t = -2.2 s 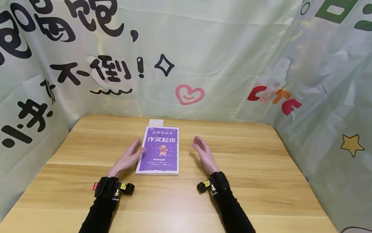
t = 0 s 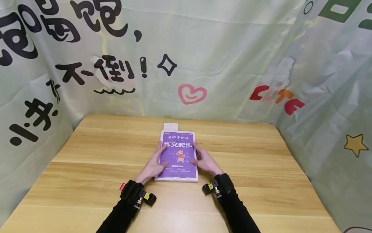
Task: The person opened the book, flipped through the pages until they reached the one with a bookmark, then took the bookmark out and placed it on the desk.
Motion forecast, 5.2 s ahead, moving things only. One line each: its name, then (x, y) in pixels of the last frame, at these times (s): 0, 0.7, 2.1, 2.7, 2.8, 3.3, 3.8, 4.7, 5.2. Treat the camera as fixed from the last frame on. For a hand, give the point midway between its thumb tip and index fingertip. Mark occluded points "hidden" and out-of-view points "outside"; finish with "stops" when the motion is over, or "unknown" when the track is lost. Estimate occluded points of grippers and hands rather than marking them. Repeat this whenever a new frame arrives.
purple paperback book: (177, 155) (188, 163) (192, 167) stops
left hand: (170, 156) (180, 166) (183, 174) (183, 181) (183, 181) unknown
right hand: (195, 152) (205, 160) (208, 163) (204, 177) (203, 180) (201, 184) (200, 185) (202, 186) (202, 188)

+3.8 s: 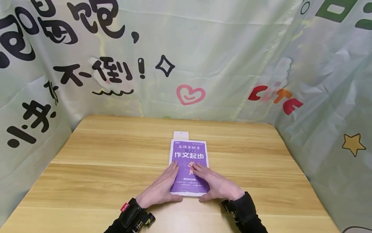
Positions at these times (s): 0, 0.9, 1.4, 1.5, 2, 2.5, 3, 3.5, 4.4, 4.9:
purple paperback book: (189, 168) (189, 168) (190, 167) (190, 167) (190, 167) (190, 167) (190, 167) (190, 167) (182, 168) (173, 165)
right hand: (198, 185) (200, 187) (201, 189) (201, 189) (204, 190) (205, 185) (204, 168) (200, 159) (176, 158) (177, 161)

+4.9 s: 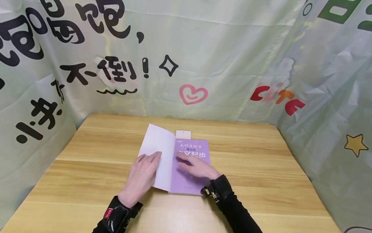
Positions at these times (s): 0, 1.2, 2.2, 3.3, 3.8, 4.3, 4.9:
left hand: (159, 160) (183, 181) unknown
right hand: (180, 160) (197, 178) (198, 186) (200, 188) (203, 188) (205, 185) (205, 177)

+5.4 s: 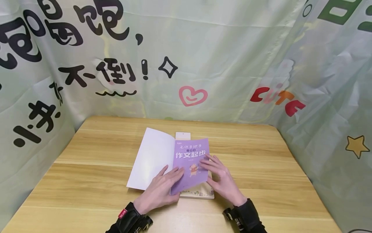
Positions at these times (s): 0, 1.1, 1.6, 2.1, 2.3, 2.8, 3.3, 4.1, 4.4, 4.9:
left hand: (185, 183) (182, 171) (174, 163) (164, 158) (161, 159) (157, 161) (176, 179) (180, 183) (181, 183) (182, 187)
right hand: (204, 173) (194, 154) (184, 153) (177, 159) (176, 164) (177, 174) (187, 178) unknown

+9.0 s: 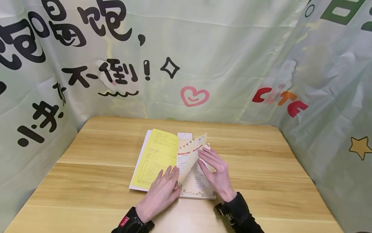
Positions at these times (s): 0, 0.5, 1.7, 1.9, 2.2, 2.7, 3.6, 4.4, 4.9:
left hand: (182, 179) (180, 169) (160, 163) (166, 169) (176, 178) (184, 185) (185, 189) unknown
right hand: (202, 158) (191, 157) (176, 175) (178, 178) (188, 182) (194, 186) (195, 192) (196, 192) (198, 191)

